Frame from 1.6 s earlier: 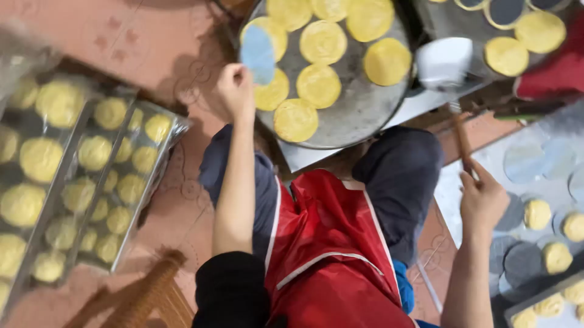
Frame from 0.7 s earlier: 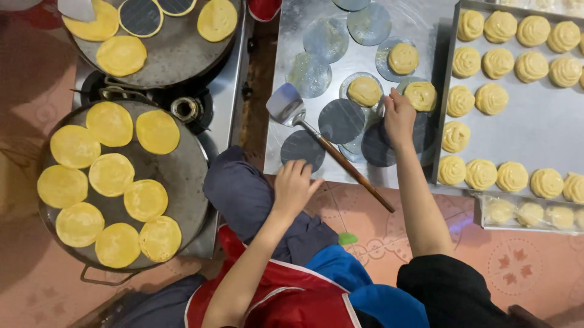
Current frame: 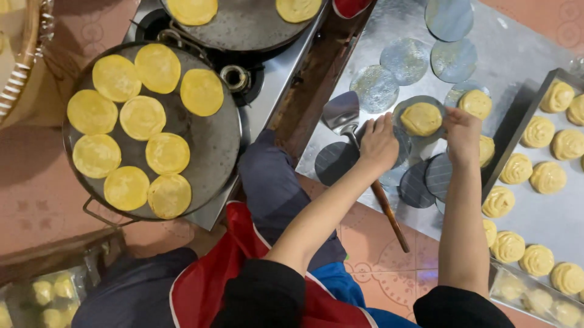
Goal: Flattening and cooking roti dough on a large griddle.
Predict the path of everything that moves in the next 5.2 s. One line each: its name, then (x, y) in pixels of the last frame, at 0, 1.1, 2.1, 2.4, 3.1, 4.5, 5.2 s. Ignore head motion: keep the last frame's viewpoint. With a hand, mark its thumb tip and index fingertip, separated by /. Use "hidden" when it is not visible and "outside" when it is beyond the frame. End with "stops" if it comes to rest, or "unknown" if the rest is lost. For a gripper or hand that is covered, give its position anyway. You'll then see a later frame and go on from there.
metal spatula with wooden handle: (363, 164) (363, 164) (363, 164) (363, 164) (363, 164) (363, 164) (299, 137)
round grey plastic sheet: (419, 120) (196, 155) hidden hidden (193, 154) (204, 140) (141, 132)
left hand: (389, 144)/(386, 132) (101, 215)/(106, 212) (92, 214)/(89, 211) (97, 210)/(94, 207) (104, 210)/(102, 208) (124, 207)/(122, 203) (139, 208)/(138, 202)
right hand: (443, 119)/(442, 108) (207, 167)/(205, 149) (199, 146)/(195, 123) (195, 148)/(193, 125) (203, 155)/(195, 137) (217, 140)/(219, 137) (314, 171)/(316, 163)

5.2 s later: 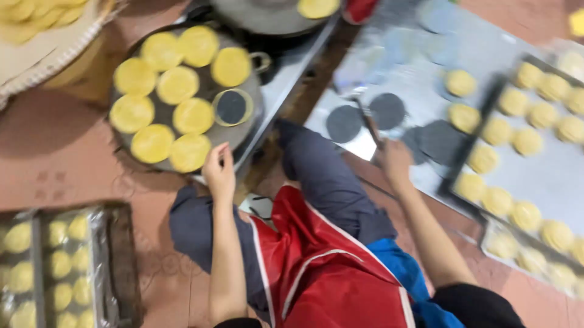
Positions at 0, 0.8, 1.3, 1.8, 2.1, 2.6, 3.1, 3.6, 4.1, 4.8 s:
metal spatula with wooden handle: (367, 118) (507, 211) stops
round grey plastic sheet: (344, 124) (344, 124) (344, 124) (344, 124) (344, 124) (344, 124) (339, 116) (335, 109) (350, 132) (373, 165)
round grey plastic sheet: (387, 111) (387, 111) (387, 111) (387, 111) (377, 102) (388, 134) (384, 176) stops
round grey plastic sheet: hidden (393, 167) (381, 163) (339, 82) stops
round grey plastic sheet: (443, 141) (443, 141) (424, 153) (403, 73) stops
round grey plastic sheet: hidden hidden (418, 176) (402, 144) (402, 147) (418, 108) (416, 112) (416, 112) (416, 112) (406, 101)
round grey plastic sheet: hidden hidden hidden (383, 115) (383, 115) (383, 115) (389, 119) (406, 90) hidden hidden
left hand: (233, 150)/(231, 144) (388, 172)/(402, 130) (376, 159)/(370, 154) (348, 116)/(345, 99) (365, 122)/(380, 90) (377, 147)/(382, 143) (351, 149)/(349, 118) (323, 129)/(321, 120) (362, 139)/(355, 108) (355, 125)/(361, 102)
right hand: (381, 149)/(384, 141) (456, 184)/(485, 161) (428, 164)/(425, 152) (388, 162)/(403, 136) (391, 163)/(399, 145) (433, 116)/(438, 105) (374, 136)/(394, 107) (418, 101)/(422, 96) (402, 58)/(410, 45) (405, 132)/(405, 106)

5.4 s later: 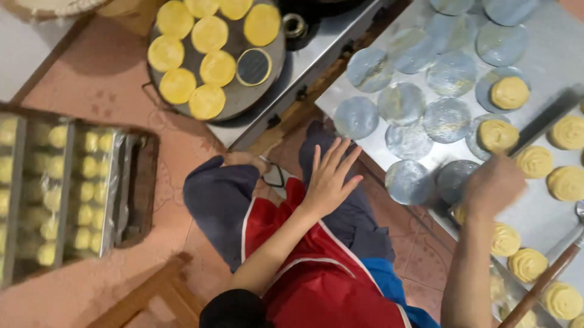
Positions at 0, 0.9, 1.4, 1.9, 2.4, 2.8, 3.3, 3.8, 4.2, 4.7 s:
metal spatula with wooden handle: (566, 255) outside outside outside outside (574, 319) (572, 306) stops
coiled yellow dough round: hidden (507, 266) (507, 266) (507, 266) (510, 241) (500, 250) (414, 230) (410, 226) (418, 230) (427, 224)
coiled yellow dough round: hidden (488, 195) (488, 195) (514, 243) (502, 224) (484, 226) (397, 211) (381, 209) (392, 216) (387, 209)
coiled yellow dough round: hidden (518, 217) (503, 257) (490, 226) (478, 216) (463, 219) (385, 207) (371, 206) (381, 214) (377, 205)
left hand: (361, 177)/(360, 148) (420, 233)/(425, 223) (503, 258)/(495, 246) (487, 224)/(487, 216) (486, 225)/(468, 205) (473, 228)/(463, 217) (395, 212)/(385, 200) (380, 211)/(371, 200) (391, 218)/(382, 210) (385, 211)/(377, 199)
right hand: (490, 170)/(488, 174) outside outside outside outside (564, 316)/(582, 307) (427, 242)/(434, 227) (410, 228)/(431, 221) (422, 230)/(433, 226) (428, 222)/(431, 212)

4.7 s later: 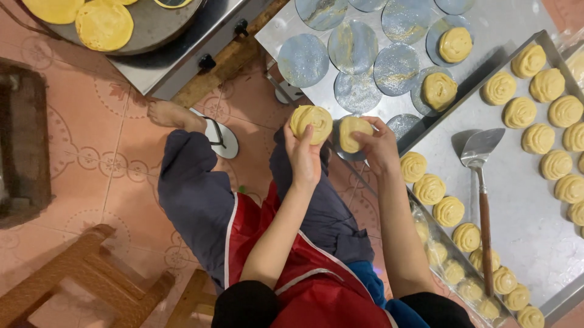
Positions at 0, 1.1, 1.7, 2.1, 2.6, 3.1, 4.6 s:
metal spatula with wooden handle: (482, 193) (482, 193) (482, 193) (476, 217) outside outside (547, 316)
coiled yellow dough round: (354, 134) (419, 253) stops
coiled yellow dough round: (314, 125) (391, 127) (389, 129) (420, 201) stops
coiled yellow dough round: (300, 121) (302, 136) (336, 123) (364, 138) (408, 209) stops
stack of yellow dough rounds: hidden hidden hidden hidden outside (525, 280) (514, 208)
left hand: (309, 126)/(299, 112) (294, 132)/(288, 116) (330, 117)/(326, 99) (351, 129)/(348, 110) (443, 230)/(449, 215) (520, 302)/(527, 277) (520, 217)/(493, 192)
right hand: (356, 132)/(358, 119) (388, 114)/(395, 114) (388, 126)/(396, 112) (473, 210)/(495, 204) outside outside (540, 297)/(538, 295)

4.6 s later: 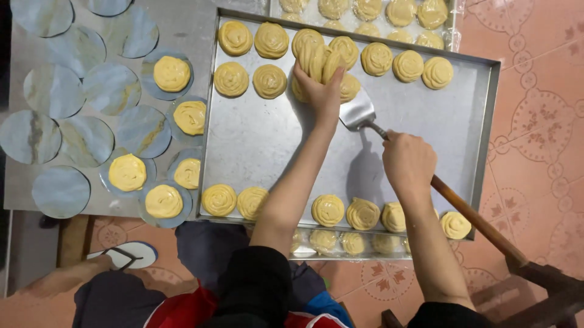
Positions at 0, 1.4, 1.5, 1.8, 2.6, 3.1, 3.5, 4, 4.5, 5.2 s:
metal spatula with wooden handle: (406, 155) (393, 120) stops
stack of yellow dough rounds: (318, 64) (129, 288) (110, 306) outside outside outside outside outside outside (41, 189)
coiled yellow dough round: (346, 87) (347, 110) (348, 106) (225, 115) (30, 181) stops
left hand: (340, 65)/(302, 54) (146, 287)/(94, 273) (126, 306)/(74, 294) outside outside outside outside outside outside (0, 234)/outside
right hand: (390, 142)/(391, 139) (345, 103)/(361, 103) (341, 100)/(359, 99) (240, 116)/(235, 91) (85, 180)/(41, 206) outside outside (15, 176)/outside outside outside

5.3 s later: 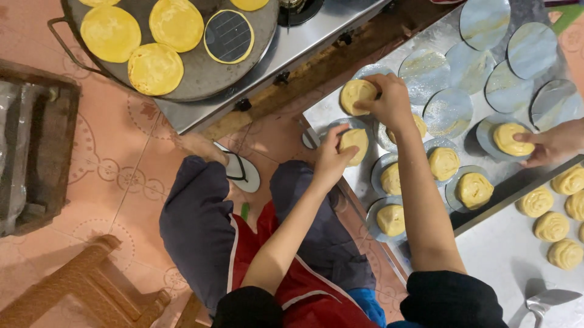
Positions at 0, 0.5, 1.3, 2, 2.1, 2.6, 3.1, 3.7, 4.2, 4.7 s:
metal spatula with wooden handle: (543, 308) (543, 308) (543, 308) (543, 308) (543, 308) outside outside outside outside outside
stack of yellow dough rounds: (353, 146) (345, 141) (335, 149) stops
coiled yellow dough round: (359, 97) (358, 100) (385, 85) (371, 80) (360, 108) stops
bunch of coiled dough rounds: hidden hidden hidden hidden hidden (580, 312) outside (513, 292) (500, 265) (499, 270)
left hand: (356, 146)/(347, 124) (350, 141)/(343, 123) (364, 100)/(372, 75) (349, 96)/(351, 67) (346, 96)/(348, 68) (465, 265)/(485, 243) outside/(565, 310) (510, 286)/(503, 281) (494, 254)/(482, 241) (500, 271)/(481, 244)
right hand: (358, 105)/(366, 80) (370, 88)/(373, 76) (396, 86)/(396, 63) (359, 97)/(376, 66) (375, 104)/(398, 70) outside outside outside outside (530, 319)/(510, 288)

